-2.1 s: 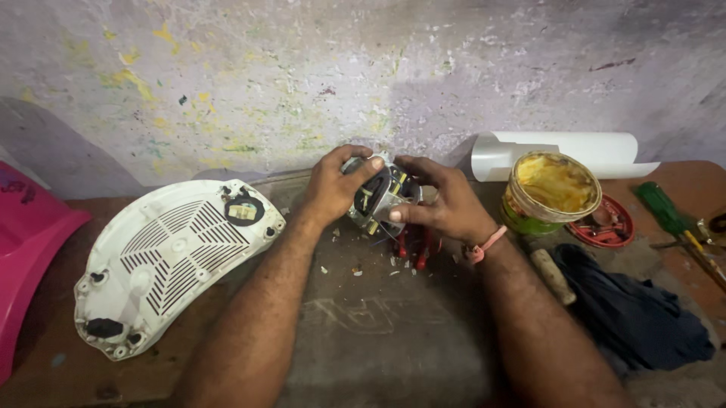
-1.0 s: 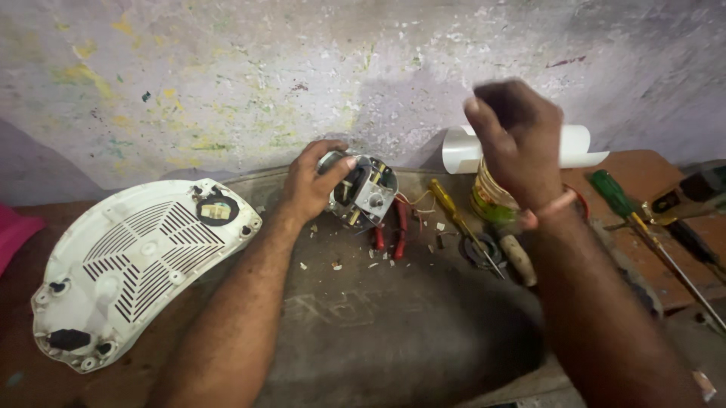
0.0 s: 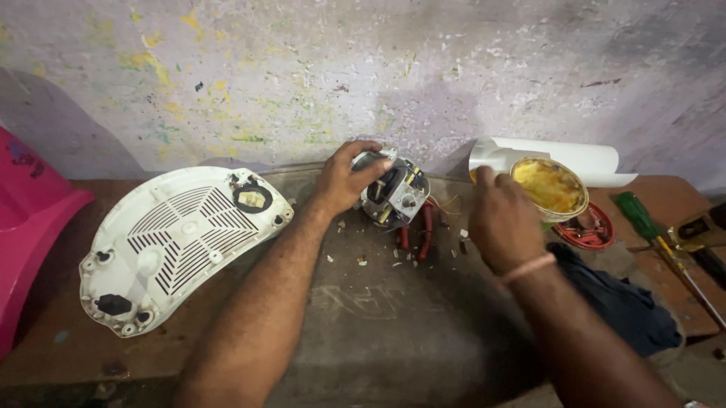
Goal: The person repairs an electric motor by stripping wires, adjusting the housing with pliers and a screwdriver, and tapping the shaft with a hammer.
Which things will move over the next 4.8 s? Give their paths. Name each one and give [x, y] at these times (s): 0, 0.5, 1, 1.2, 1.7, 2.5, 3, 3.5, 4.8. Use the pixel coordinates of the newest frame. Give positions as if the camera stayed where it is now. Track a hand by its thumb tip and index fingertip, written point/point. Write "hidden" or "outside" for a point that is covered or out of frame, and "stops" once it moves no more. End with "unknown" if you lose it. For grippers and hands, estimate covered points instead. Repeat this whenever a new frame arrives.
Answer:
yellow-handled screwdriver: [479, 187] [445, 292] [466, 273] [491, 222] [441, 230] stops
long green-handled screwdriver: [668, 250] [668, 250] [668, 250] [668, 250] [668, 250] [656, 233] [705, 274] hidden hidden
right hand: [484, 196]/[485, 178] [436, 313]/[462, 299] [453, 334]/[466, 317] [468, 266]/[464, 257] [629, 195]/[633, 205] [627, 252]/[664, 242] [647, 259]/[664, 259] [653, 273]/[663, 256] [458, 272]/[432, 256]

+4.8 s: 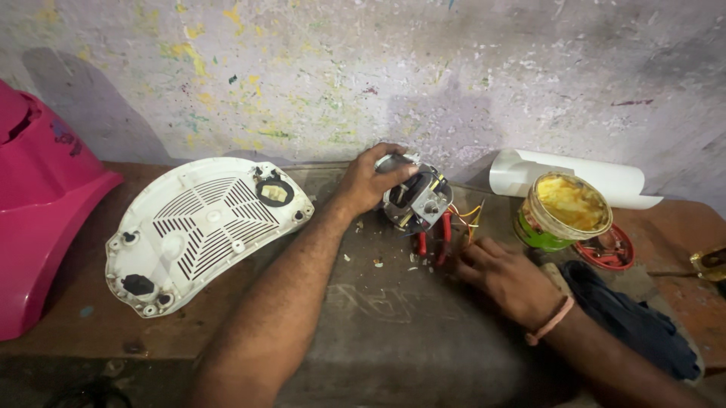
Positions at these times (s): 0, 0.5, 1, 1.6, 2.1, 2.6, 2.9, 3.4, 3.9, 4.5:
yellow-handled screwdriver: [467, 241] [488, 257] [500, 282] [438, 263] [436, 250] [436, 240] [438, 254] [482, 250] [474, 257] [469, 253]
right hand: [477, 283]/[452, 264] [512, 295]/[493, 266] [534, 335]/[521, 298] [435, 284]/[471, 299] [444, 285]/[447, 269] [443, 295]/[444, 283] [463, 293]/[490, 281] [490, 265]/[531, 263] [478, 269]/[516, 272] [478, 265]/[512, 267]

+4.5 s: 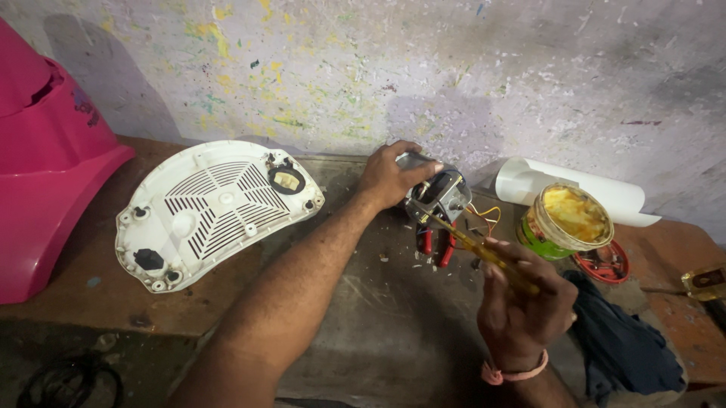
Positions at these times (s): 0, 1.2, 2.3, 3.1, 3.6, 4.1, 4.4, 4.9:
right hand: [490, 262]/[525, 265] [473, 258]/[506, 244] [493, 259]/[506, 240] [489, 264]/[503, 235] [491, 262]/[497, 241] [491, 266]/[497, 243] [490, 264]/[493, 246] [484, 268]/[493, 242]

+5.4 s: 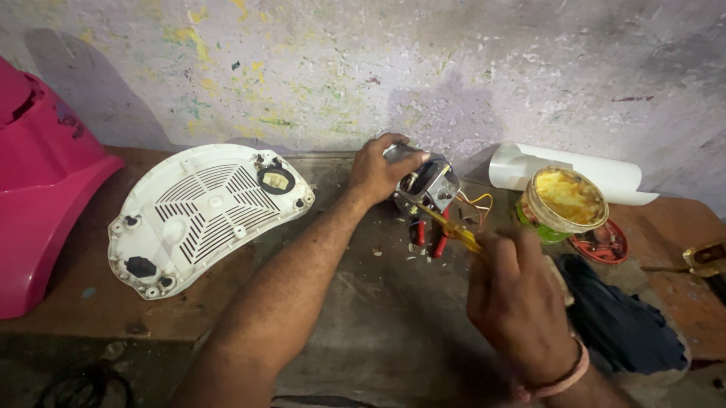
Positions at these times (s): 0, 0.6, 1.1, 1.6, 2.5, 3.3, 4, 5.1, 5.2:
metal electric motor: [425, 184] [425, 184] [425, 184] [425, 184] [424, 186] [422, 185] [421, 183] [410, 182] [410, 181]
yellow-handled screwdriver: [461, 235] [463, 235] [468, 234] [468, 235] [502, 219] stops
short green-handled screwdriver: hidden hidden [643, 264] [643, 264] hidden [711, 103] [448, 128] [448, 137] [448, 136]
left hand: [423, 160]/[403, 143] [423, 161]/[404, 144] [424, 161]/[404, 144] [422, 160]/[403, 143] [418, 161]/[402, 144] [418, 161]/[402, 145] [418, 166]/[400, 143] [412, 171]/[379, 131] [415, 173]/[378, 133]
right hand: [475, 258]/[480, 234] [478, 253]/[485, 235] [480, 255]/[493, 233] [477, 255]/[484, 227] [636, 187]/[632, 186] [679, 131]/outside [472, 149]/[486, 141] [472, 152]/[483, 150] [471, 154]/[481, 151]

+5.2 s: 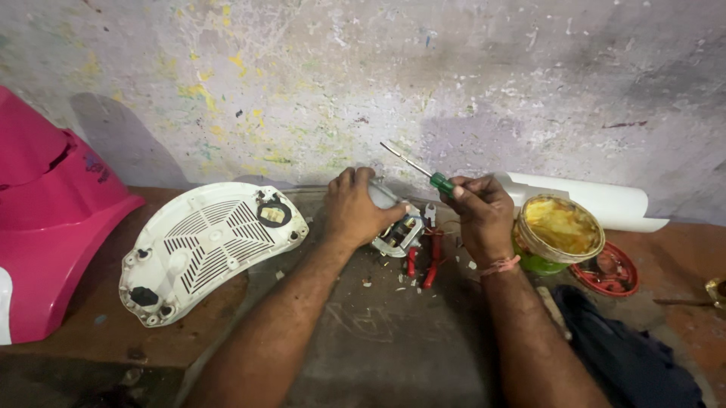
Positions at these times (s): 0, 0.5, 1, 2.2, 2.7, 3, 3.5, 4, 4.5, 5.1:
short green-handled screwdriver: [431, 177] [421, 175] [436, 167] [394, 152] [395, 169] [397, 174] [397, 168] [411, 197] [401, 182] [372, 166]
red-handled cutting pliers: [428, 246] [428, 246] [428, 246] [428, 246] [428, 243] [443, 218] [451, 194] [457, 193] [452, 167] [465, 171]
left hand: [405, 211]/[370, 173] [391, 167]/[382, 149] [429, 130]/[443, 139] [403, 154]/[401, 139] [409, 173]/[405, 154] [412, 180]/[409, 162] [409, 175]/[403, 158] [427, 203]/[427, 170] [407, 179]/[403, 160] [393, 168]/[374, 152]
right hand: [460, 192]/[470, 189] [449, 201]/[461, 195] [441, 193]/[431, 195] [439, 219]/[447, 218] [429, 232]/[441, 226] [435, 203]/[456, 197] [465, 190]/[462, 176] [481, 194]/[483, 174] [475, 177]/[458, 165] [466, 183]/[467, 178]

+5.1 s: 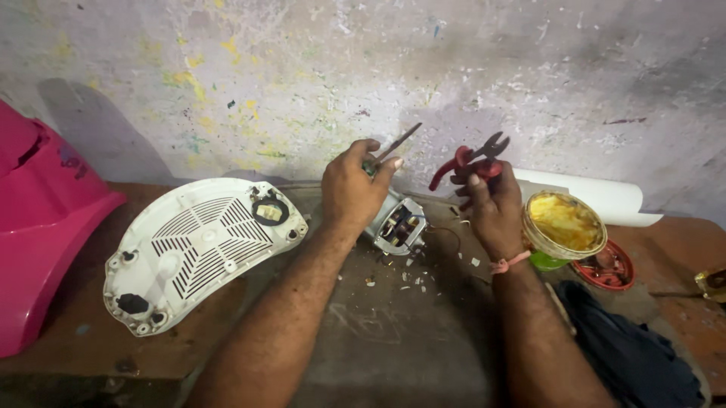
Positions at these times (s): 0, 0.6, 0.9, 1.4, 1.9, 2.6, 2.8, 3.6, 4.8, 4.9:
short green-handled screwdriver: [378, 160] [377, 150] [396, 147] [396, 144] [408, 149] [420, 141] [415, 141] [419, 151] [407, 152] [408, 152]
red-handled cutting pliers: [474, 165] [454, 187] [484, 170] [462, 172] [440, 180] [441, 176] [436, 179] [440, 185] [457, 215] [453, 215]
left hand: [397, 162]/[376, 145] [375, 172]/[372, 153] [394, 166]/[394, 132] [393, 164]/[389, 140] [402, 164]/[398, 142] [416, 157]/[410, 132] [410, 155]/[407, 130] [407, 165]/[415, 135] [406, 166]/[408, 136] [408, 169]/[410, 139]
right hand: [469, 178]/[470, 172] [450, 190]/[452, 179] [486, 172]/[479, 158] [451, 209]/[451, 174] [443, 219]/[431, 176] [446, 207]/[433, 181] [423, 210]/[428, 188] [431, 215]/[431, 189] [453, 230]/[454, 217] [457, 230]/[455, 218]

